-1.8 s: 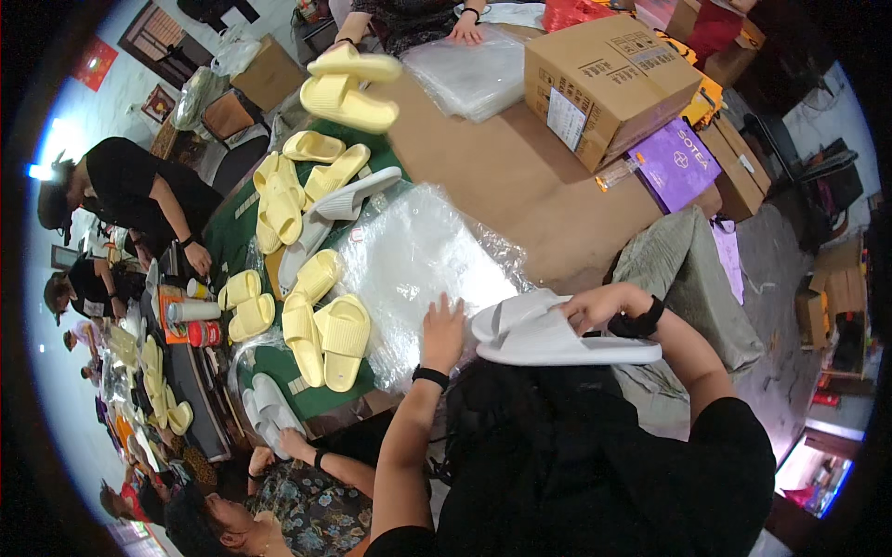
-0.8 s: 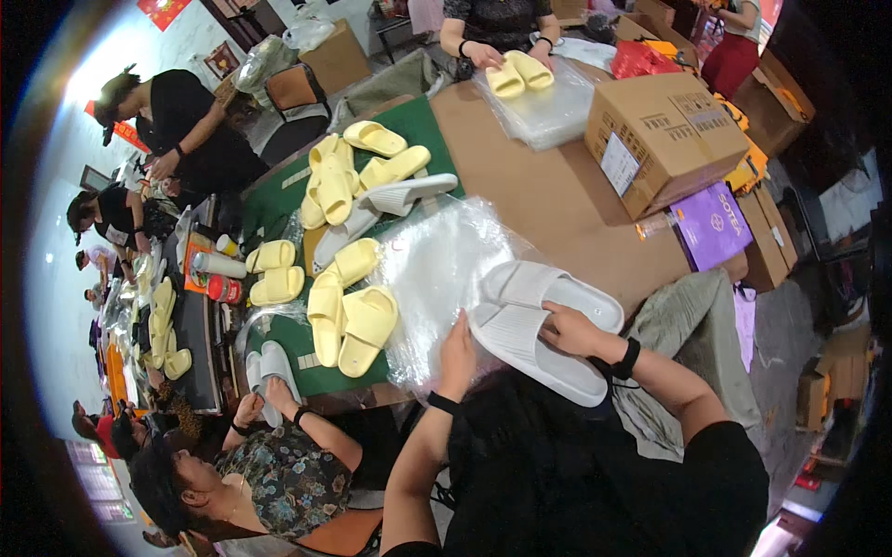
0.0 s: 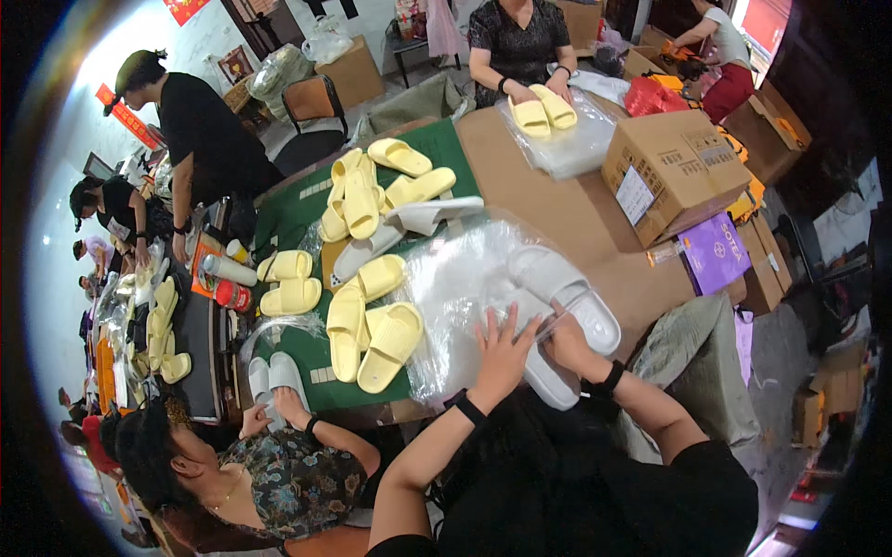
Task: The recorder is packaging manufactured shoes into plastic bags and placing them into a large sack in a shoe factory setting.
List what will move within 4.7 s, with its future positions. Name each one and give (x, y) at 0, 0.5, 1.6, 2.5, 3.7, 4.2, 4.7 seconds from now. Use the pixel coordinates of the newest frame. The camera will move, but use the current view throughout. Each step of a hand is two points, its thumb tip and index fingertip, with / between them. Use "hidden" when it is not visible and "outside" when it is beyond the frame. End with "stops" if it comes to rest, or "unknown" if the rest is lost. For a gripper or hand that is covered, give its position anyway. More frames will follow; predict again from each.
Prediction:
pair of gray slippers: (555, 320) (534, 272) (515, 316) (484, 291) (568, 214) stops
clear plastic bag: (481, 299) (482, 261) (488, 311) (486, 306) (569, 228) stops
pair of yellow slippers: (372, 338) (372, 338) (372, 338) (372, 338) (372, 338) (372, 336) (344, 343)
left hand: (528, 346)/(538, 319) (525, 364)/(544, 345) (498, 375)/(497, 364) (456, 340)/(463, 332) (477, 292)/(469, 278) (381, 340)/(363, 319) (406, 290)/(408, 276)
right hand: (548, 337)/(548, 323) (513, 290)/(519, 280) (501, 311)/(511, 307) (554, 318)/(565, 313) (643, 252)/(641, 256) (481, 360)/(482, 350) (384, 392)/(392, 384)

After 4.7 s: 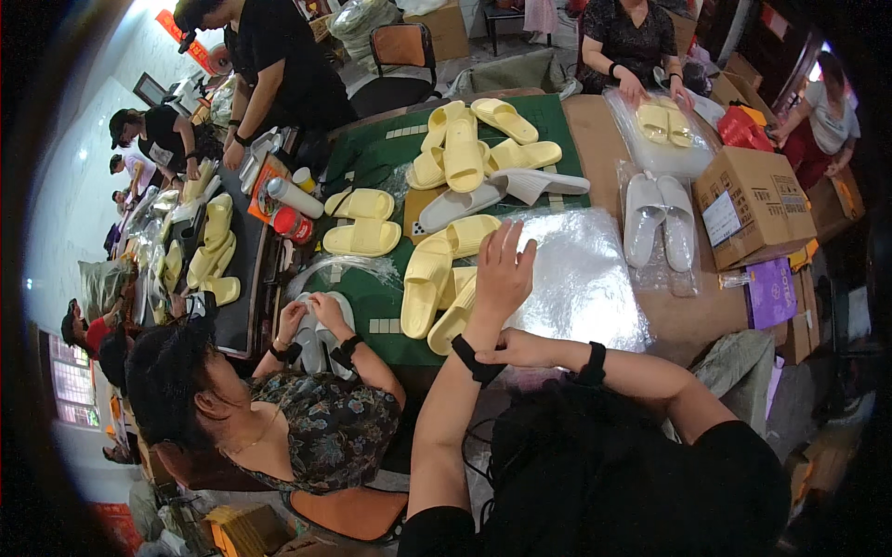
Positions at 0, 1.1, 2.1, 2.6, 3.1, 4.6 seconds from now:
pair of yellow slippers: (438, 301) (452, 291) (592, 301) (566, 294) (588, 266) (617, 404)
left hand: (523, 258)/(531, 244) (456, 300)/(459, 273) (657, 364)/(656, 345) (556, 373)/(563, 360) (545, 370)/(560, 358) (667, 352)/(677, 347)
right hand: (478, 361)/(477, 353) (562, 347)/(561, 341) (605, 256)/(608, 246) (552, 333)/(551, 308) (590, 292)/(597, 272) (635, 371)/(628, 361)

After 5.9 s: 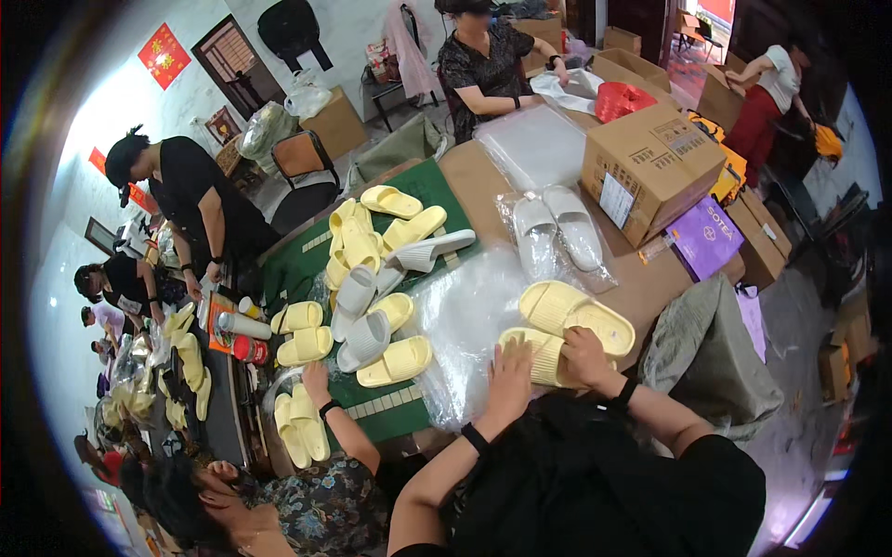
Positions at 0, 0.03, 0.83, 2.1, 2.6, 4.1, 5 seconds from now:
pair of yellow slippers: (564, 334) (564, 333) (494, 300) (565, 206) stops
clear plastic bag: (471, 331) (472, 330) (497, 316) (565, 214) stops
pair of gray slippers: (358, 320) (358, 320) (358, 320) (358, 320) (358, 320) (512, 336) (514, 321)
left hand: (528, 372)/(527, 342) (529, 372)/(529, 342) (536, 371)/(545, 348) (502, 382)/(507, 371) (459, 362)/(439, 344) (488, 365)/(469, 350) (493, 384)/(486, 367)
right hand: (565, 356)/(565, 351) (563, 356)/(562, 350) (505, 326)/(494, 305) (549, 301)/(549, 304) (531, 380)/(521, 367) (523, 371)/(523, 358) (530, 330)/(538, 316)

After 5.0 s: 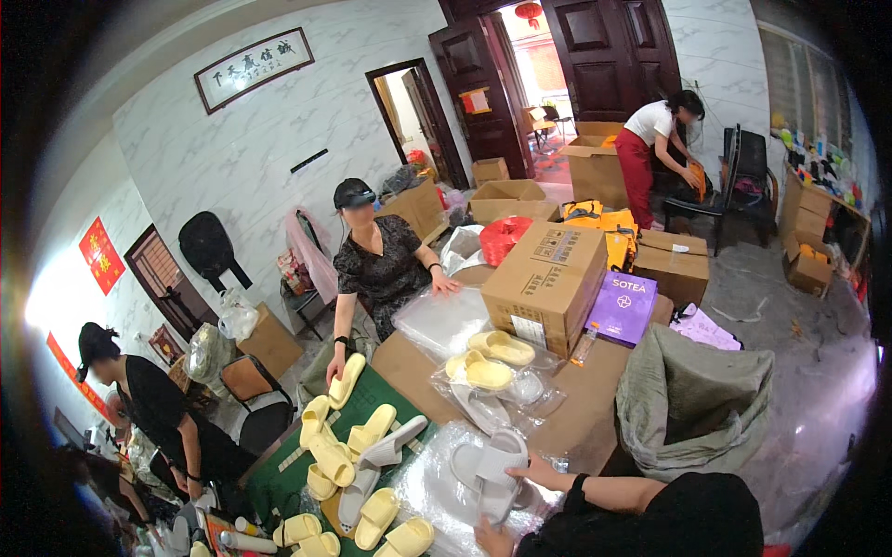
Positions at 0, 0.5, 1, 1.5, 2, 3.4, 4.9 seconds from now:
pair of gray slippers: (491, 471) (495, 465) (503, 453) (504, 454) (505, 455) (536, 510) (523, 471)
clear plastic bag: (467, 485) (467, 485) (467, 485) (467, 485) (467, 485) (469, 478) (448, 478)
left hand: (503, 526)/(489, 516) (529, 530)/(501, 515) unknown
right hand: (507, 471)/(511, 457) (486, 454)/(486, 431) (515, 498)/(508, 475) (511, 479)/(502, 468) (507, 474)/(506, 465) (544, 501)/(533, 505) (522, 495)/(525, 486)

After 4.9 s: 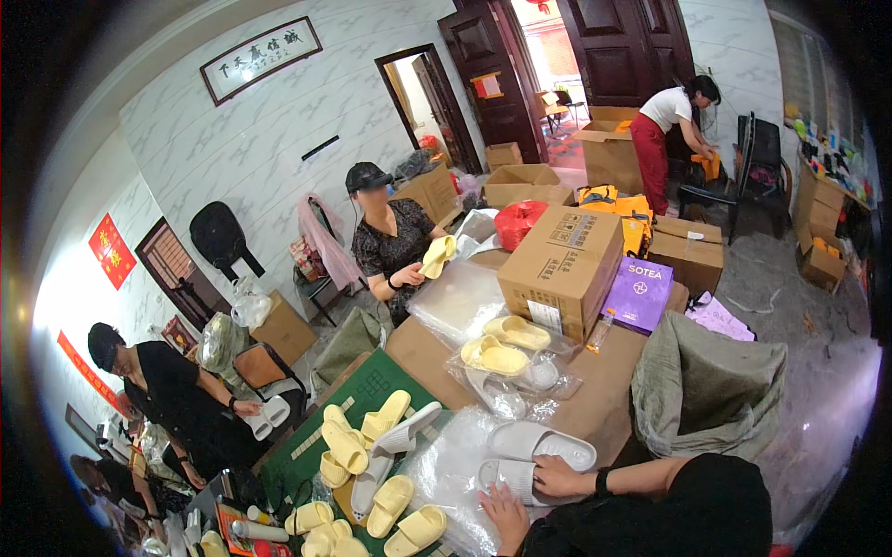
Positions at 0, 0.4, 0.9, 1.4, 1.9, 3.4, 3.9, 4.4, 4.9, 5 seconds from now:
pair of gray slippers: (537, 460) (530, 469) (514, 455) (524, 471) (520, 471) (504, 461) (506, 456) (495, 454) (502, 445) (507, 442)
clear plastic bag: (463, 466) (468, 465) (493, 448) (500, 462) (502, 465) (494, 467) (502, 461) (494, 462) (499, 458) (500, 454)
left hand: (519, 500)/(507, 485) (506, 498)/(502, 485) (504, 496)/(493, 483) (522, 514)/(494, 498) (518, 515)/(517, 514) (546, 506)/(543, 507) (552, 507)/(548, 506) (538, 495)/(544, 494) (527, 463)/(539, 457) (533, 461)/(546, 454)
right hand: (536, 484)/(539, 475) (530, 495)/(528, 486) (520, 482)/(526, 469) (526, 491)/(528, 479) (519, 492)/(521, 479) (533, 496)/(543, 489) (541, 495)/(530, 483) (527, 486)/(524, 484) (546, 466)/(534, 489) (548, 440)/(528, 468)

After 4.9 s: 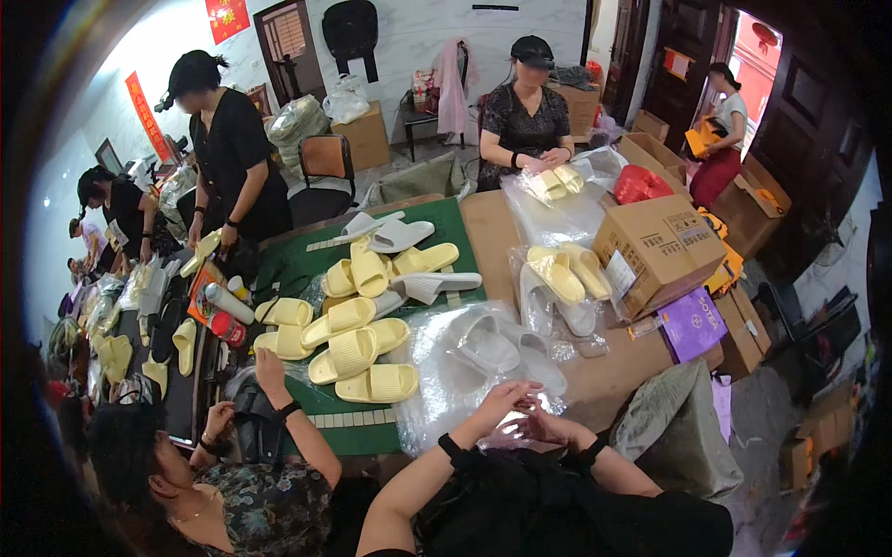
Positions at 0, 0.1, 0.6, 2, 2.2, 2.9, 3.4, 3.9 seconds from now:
pair of gray slippers: (509, 355) (518, 355) (549, 365) (581, 284) stops
clear plastic bag: (502, 365) (508, 362) (542, 370) (580, 300) stops
left hand: (524, 387)/(536, 389) (535, 389)/(547, 391) (505, 426)/(502, 426) (485, 439)/(480, 440) (485, 439)/(481, 440) (386, 376)/(363, 364) (352, 362)/(321, 357) (374, 362)/(345, 356)
right hand: (534, 402)/(507, 414) (556, 380)/(520, 392) (542, 352)/(530, 366) (553, 343)/(567, 332) (512, 403)/(517, 386) (507, 425)/(500, 409) (505, 432)/(497, 411) (506, 434)/(501, 410)

